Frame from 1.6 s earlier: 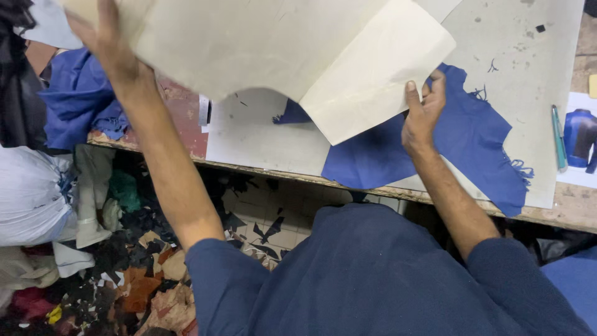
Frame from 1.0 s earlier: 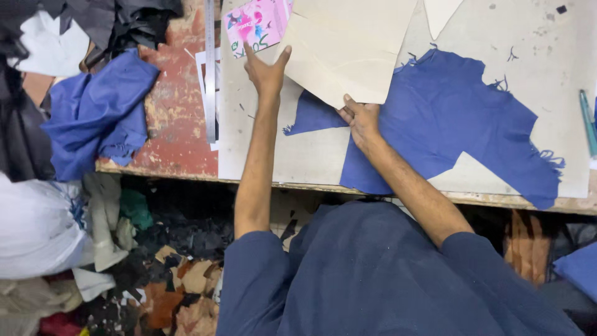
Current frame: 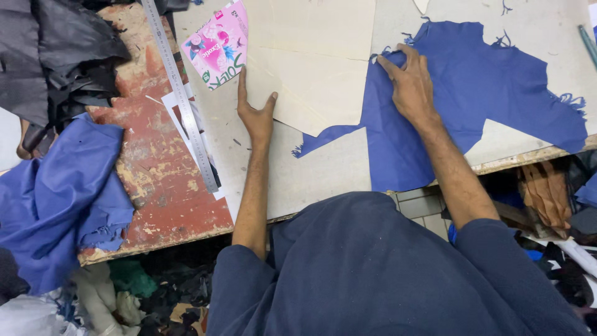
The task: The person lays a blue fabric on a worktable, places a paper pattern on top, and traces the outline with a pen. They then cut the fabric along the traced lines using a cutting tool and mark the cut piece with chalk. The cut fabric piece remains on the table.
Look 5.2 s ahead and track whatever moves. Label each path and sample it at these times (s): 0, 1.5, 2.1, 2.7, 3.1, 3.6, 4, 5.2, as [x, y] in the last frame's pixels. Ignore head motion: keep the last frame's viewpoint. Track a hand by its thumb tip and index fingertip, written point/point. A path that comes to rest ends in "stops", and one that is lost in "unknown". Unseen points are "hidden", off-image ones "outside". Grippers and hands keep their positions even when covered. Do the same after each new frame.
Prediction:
left hand: [275, 96]/[243, 69] [282, 104]/[251, 82] [284, 103]/[253, 76] [283, 106]/[257, 79] [338, 110]/[341, 82] [333, 112]/[347, 73] [343, 123]/[345, 73] [353, 126]/[350, 67]
right hand: [398, 76]/[381, 59] [365, 118]/[363, 100] [366, 118]/[354, 92] [365, 116]/[353, 85] [360, 119]/[355, 88] [372, 167]/[372, 149] [534, 84]/[562, 61] [573, 13]/outside

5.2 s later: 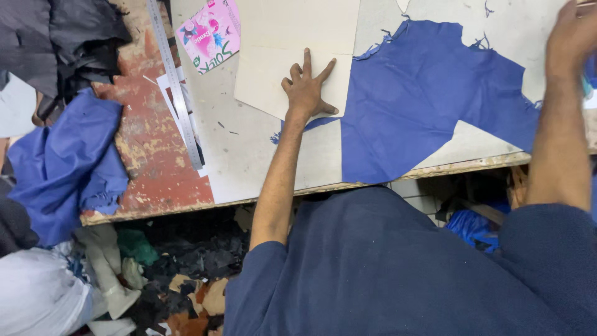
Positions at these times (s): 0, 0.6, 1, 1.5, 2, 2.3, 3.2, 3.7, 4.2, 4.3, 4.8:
pale yellow tailor's chalk: hidden [350, 109] [346, 108] [353, 74] [345, 110] [354, 122] [319, 121] [318, 120] [356, 120] [350, 122] [329, 119]
left hand: [336, 118]/[335, 61] [342, 119]/[337, 66] [342, 120]/[338, 67] [346, 121]/[342, 68] [347, 120]/[343, 68] [328, 119]/[342, 80] [307, 133]/[337, 87] [307, 132]/[338, 86] [305, 132]/[338, 87] [304, 132]/[339, 87] [308, 128]/[345, 94]
right hand: [552, 20]/outside [351, 118]/[362, 98] [348, 116]/[359, 96] [355, 84]/[365, 61] [349, 120]/[358, 98] [359, 132]/[365, 117] [335, 122]/[327, 116] [334, 123]/[328, 116] [370, 126]/[368, 117] [365, 127]/[362, 117] [348, 120]/[342, 117]

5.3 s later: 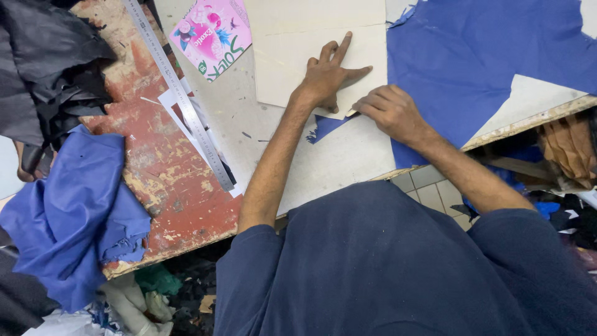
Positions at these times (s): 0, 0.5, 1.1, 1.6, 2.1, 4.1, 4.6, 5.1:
cardboard pattern, beige with a red printed side: [319, 22] [319, 22] [319, 22] [319, 22] [325, 15] [460, 22] stops
pale yellow tailor's chalk: [353, 112] [398, 63] [390, 28] [436, 111] [498, 84] hidden hidden hidden
left hand: [334, 114]/[369, 67] [328, 96]/[372, 66] [348, 85]/[381, 69] [339, 82]/[376, 62] [276, 89]/[231, 72] unknown
right hand: [366, 107]/[361, 105] [396, 70]/[406, 47] [385, 37]/[394, 13] [433, 116]/[445, 99] [342, 127]/[349, 95] [452, 93]/[489, 72] [451, 92]/[482, 71] [451, 93]/[480, 73]

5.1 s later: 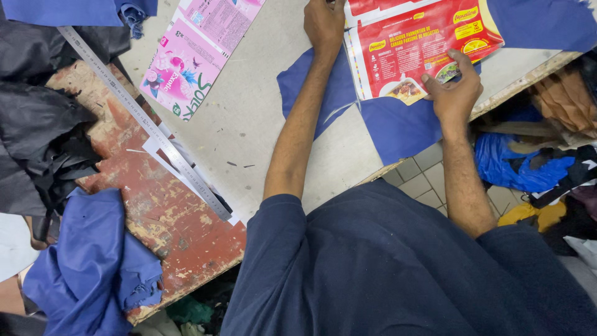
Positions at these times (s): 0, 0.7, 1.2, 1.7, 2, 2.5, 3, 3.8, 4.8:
cardboard pattern, beige with a red printed side: [412, 13] [412, 4] [412, 7] [414, 1] [415, 1] outside [408, 5] outside outside
pale yellow tailor's chalk: hidden hidden hidden hidden hidden hidden hidden [505, 81] [397, 91]
left hand: outside outside outside outside [365, 6]/outside [364, 86]/[395, 48] [356, 93]/[400, 50] [359, 92]/[401, 50] [354, 89]/[404, 51]
right hand: [425, 77]/[449, 51] [423, 75]/[444, 53] [421, 77]/[442, 54] [420, 75]/[438, 52] [418, 75]/[435, 51] [417, 75]/[434, 49] [455, 71]/[479, 51] [482, 83]/[491, 70] [387, 95]/[393, 87]

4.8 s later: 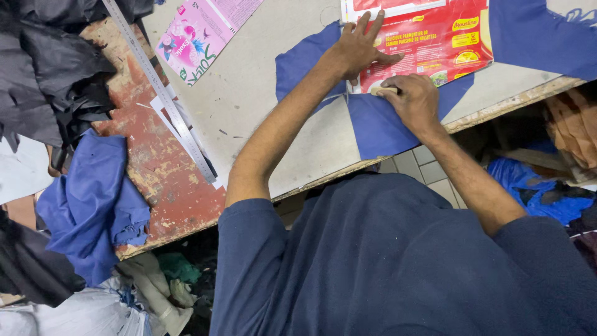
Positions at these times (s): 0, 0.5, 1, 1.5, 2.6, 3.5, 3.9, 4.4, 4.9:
pale yellow tailor's chalk: [383, 91] [352, 91] [409, 102] [489, 55] stops
left hand: [354, 84]/[407, 54] [352, 83]/[397, 55] [353, 84]/[400, 55] [355, 76]/[392, 60] [384, 94]/[390, 71] [398, 92]/[386, 60] [375, 83]/[380, 56] [378, 87]/[387, 69] [384, 86]/[392, 70]
right hand: [379, 94]/[386, 86] [352, 93]/[359, 84] [408, 102]/[415, 94] [418, 77]/[431, 39] [336, 17]/outside [395, 37]/outside [389, 45]/[420, 6] [419, 16]/outside [405, 6]/outside

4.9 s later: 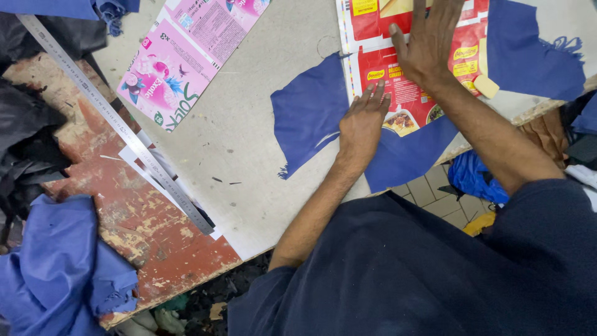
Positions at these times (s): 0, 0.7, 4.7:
pale yellow tailor's chalk: [486, 87] [486, 87] [517, 66]
left hand: [379, 112]/[386, 96] [400, 119]/[384, 87] unknown
right hand: [393, 28]/outside [340, 40]/outside [507, 63]/[509, 42]

